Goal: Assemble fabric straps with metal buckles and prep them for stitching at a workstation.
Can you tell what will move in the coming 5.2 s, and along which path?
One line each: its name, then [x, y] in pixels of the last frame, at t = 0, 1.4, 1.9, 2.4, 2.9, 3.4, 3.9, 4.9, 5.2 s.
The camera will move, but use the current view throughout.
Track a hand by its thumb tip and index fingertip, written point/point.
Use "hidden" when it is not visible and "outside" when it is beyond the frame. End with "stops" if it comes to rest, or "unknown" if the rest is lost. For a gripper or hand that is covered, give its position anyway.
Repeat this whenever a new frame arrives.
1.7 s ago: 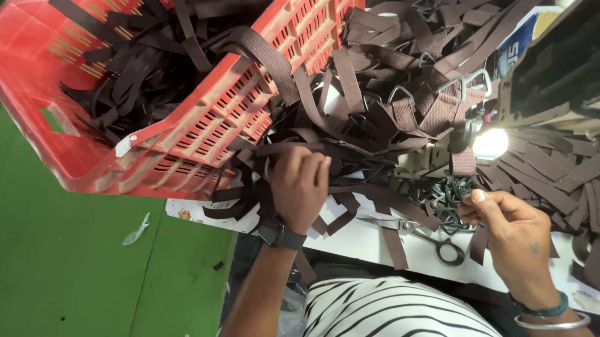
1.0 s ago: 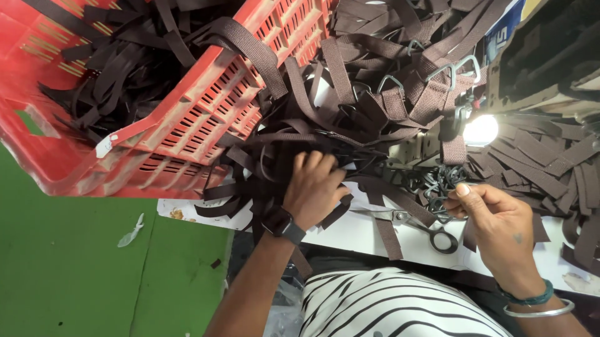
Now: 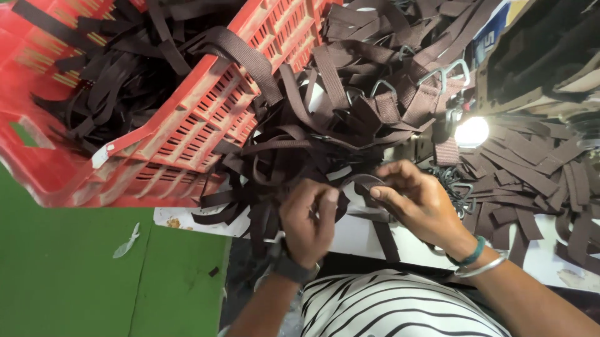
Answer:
long brown webbing strap: [361, 180] [414, 197] [521, 175] [476, 162] [469, 163] [471, 163] [467, 159] [471, 150] [471, 140]
brown webbing loop with metal buckle: [446, 154] [446, 154] [446, 156] [444, 156] [446, 157] [444, 152] [447, 153] [441, 140] [439, 132]
left hand: [332, 189]/[339, 193] [356, 187]/[345, 158] [445, 176]/[433, 158] [444, 169]/[438, 159] [442, 162]/[441, 165] [441, 160]/[440, 165] [439, 157]/[427, 137] [426, 134]/[435, 116] [434, 118]/[435, 104]
right hand: [374, 194]/[377, 177] [485, 225]/[480, 209] [535, 160]/[518, 148] [487, 154]/[485, 150] [475, 154]/[470, 149] [468, 148]/[457, 142] [478, 143]/[499, 129] [437, 162]/[421, 172] [437, 147]/[422, 158]

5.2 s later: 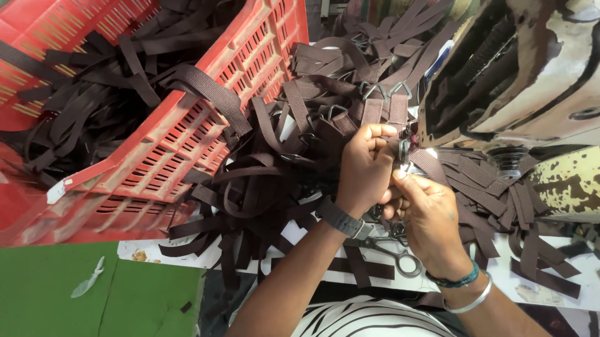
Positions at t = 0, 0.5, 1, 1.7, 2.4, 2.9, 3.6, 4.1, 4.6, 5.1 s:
long brown webbing strap: [428, 167] [434, 163] [390, 128] [381, 104] hidden hidden hidden hidden hidden hidden
brown webbing loop with metal buckle: [400, 159] [404, 158] [407, 157] [414, 156] [404, 156] [395, 141] hidden hidden hidden hidden
chain of stitched straps with buckles: [372, 112] [372, 112] [372, 112] [372, 112] [372, 112] [372, 112] [355, 125] [403, 86] [406, 66] [399, 76]
left hand: [395, 147]/[396, 134] [391, 152]/[410, 133] [392, 162]/[392, 135] [397, 150]/[397, 129] [420, 208]/[400, 164] [370, 223]/[376, 216] [350, 166]/[346, 156] [361, 111]/[371, 87] [354, 45]/[382, 35] [345, 70]/[380, 20]
right hand: [400, 173]/[388, 183] [405, 174]/[394, 184] [430, 157]/[432, 165] [436, 161]/[436, 172] [417, 185]/[408, 192] [473, 178]/[474, 178] [463, 196]/[470, 184] [463, 194]/[468, 184] stops

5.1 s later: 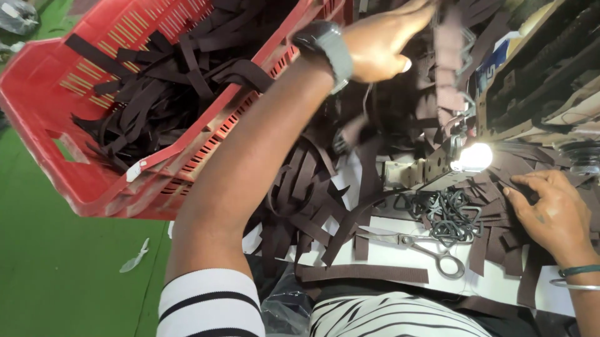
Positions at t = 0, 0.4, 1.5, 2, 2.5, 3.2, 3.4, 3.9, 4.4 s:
chain of stitched straps with buckles: [450, 61] [435, 74] [430, 72] stops
short brown webbing strip: hidden hidden hidden hidden hidden [493, 175] [495, 177] [462, 198] [458, 197]
triangular metal buckle: hidden hidden hidden hidden [479, 201] [489, 232] [484, 231] [475, 210] [481, 195]
long brown webbing strap: [362, 274] [362, 274] [377, 232] [384, 203] hidden hidden hidden hidden hidden
left hand: [391, 57]/[433, 3] [389, 39]/[413, 16] [375, 246]/[385, 230] [380, 232]/[395, 220] [459, 222]/[480, 211] [477, 230]/[496, 224] [464, 229]/[482, 224] [466, 208]/[473, 202] [446, 202]/[456, 188]
right hand: [513, 193]/[519, 183] [512, 193]/[517, 184] [515, 191]/[521, 182] [474, 205]/[462, 191] [494, 196]/[490, 187] [503, 175]/[507, 170] [511, 177]/[511, 173] [454, 248]/[445, 246] [492, 200]/[476, 182]

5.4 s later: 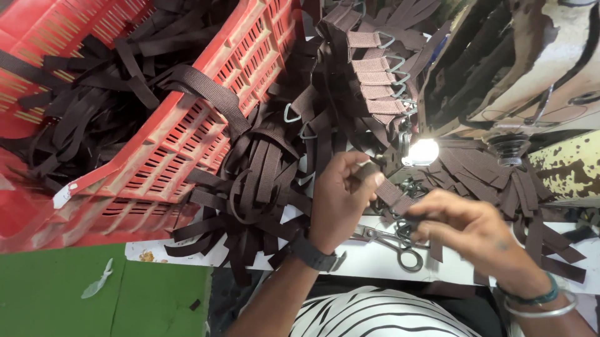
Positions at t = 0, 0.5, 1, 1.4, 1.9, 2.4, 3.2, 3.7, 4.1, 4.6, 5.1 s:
short brown webbing strip: [389, 192] [408, 194] [411, 194] [407, 175] [400, 162] [404, 172] stops
triangular metal buckle: [409, 212] [409, 220] [411, 218] [409, 198] [403, 185] hidden hidden hidden hidden hidden hidden
long brown webbing strap: hidden hidden hidden hidden hidden hidden [314, 224] [456, 193] [448, 182] [443, 194] [441, 193]
left hand: [379, 182]/[374, 163] [396, 192]/[397, 160] [404, 190]/[408, 178] [397, 163]/[391, 146] [391, 154]/[387, 139] [329, 229]/[319, 213] [343, 229]/[345, 224] [413, 203]/[397, 175] [404, 184]/[399, 180] [399, 177]/[399, 185] [401, 179]/[400, 188]
right hand: [423, 233]/[408, 210] [421, 206]/[417, 207] [418, 202]/[413, 194] [407, 180]/[402, 191] [401, 172]/[398, 183] [442, 200]/[433, 199] [429, 217]/[417, 215] [470, 190]/[452, 180] [451, 174]/[444, 160] [437, 174]/[431, 168] [429, 173]/[419, 165]

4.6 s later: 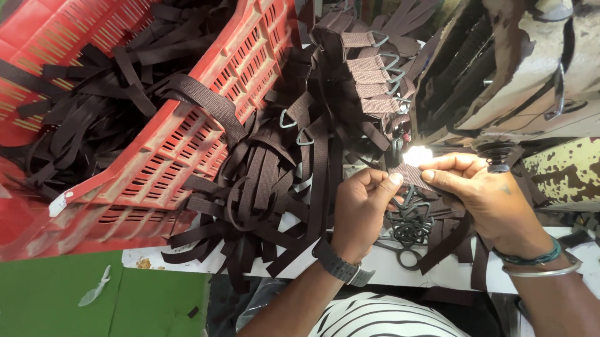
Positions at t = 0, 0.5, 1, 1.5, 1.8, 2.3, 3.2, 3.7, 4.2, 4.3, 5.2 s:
short brown webbing strip: [399, 178] [400, 177] [398, 175] [398, 178] [393, 173] [391, 158] [394, 153] [390, 156] [390, 152] [388, 152] [386, 173]
triangular metal buckle: hidden hidden hidden [398, 198] [393, 188] [394, 172] [397, 166] [413, 162] [403, 154] [402, 154] hidden
long brown webbing strap: [441, 197] [439, 196] [433, 194] [426, 188] [420, 183] [423, 171] [427, 166] [372, 139] [383, 115] [386, 110] hidden
left hand: [397, 181]/[397, 188] [399, 183]/[398, 191] [395, 175]/[385, 168] [389, 174]/[387, 163] [385, 169]/[386, 156] [385, 147]/[385, 134] [387, 141]/[391, 127] [385, 169]/[388, 144] [379, 164]/[389, 137] [381, 161]/[381, 128] [395, 208]/[376, 167]
right hand: [434, 176]/[429, 171] [426, 176]/[417, 168] [420, 174]/[412, 165] [409, 208]/[395, 214] [394, 196]/[380, 203] [395, 179]/[379, 185] [396, 171]/[382, 178] [416, 174]/[419, 161] [414, 159]/[421, 167] [413, 159]/[421, 166] [404, 189]/[396, 188]

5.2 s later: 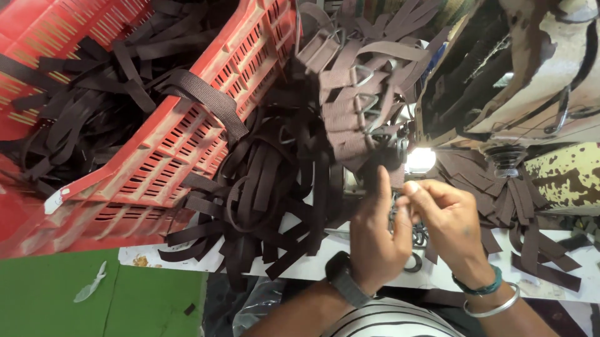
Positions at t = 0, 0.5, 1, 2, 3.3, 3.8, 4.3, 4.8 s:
short brown webbing strip: [394, 174] [398, 159] [388, 153] hidden hidden hidden hidden hidden
short brown webbing strip: hidden hidden hidden [394, 210] [391, 206] [406, 208] [410, 212] [405, 198]
triangular metal buckle: hidden hidden hidden [416, 200] [404, 225] [406, 227] [410, 234] [407, 224]
left hand: [402, 210]/[385, 168] [415, 203]/[396, 161] [415, 219]/[405, 189] [384, 209]/[392, 216] [376, 198]/[371, 180] [395, 203]/[399, 184] [397, 212]/[409, 196] [396, 189]/[392, 167]
right hand: [411, 191]/[402, 190] [411, 181]/[404, 187] [488, 166]/[492, 162] [425, 202]/[428, 197] [427, 247]/[413, 223] [420, 218]/[418, 218] [418, 215]/[416, 214] [415, 204]/[406, 209]

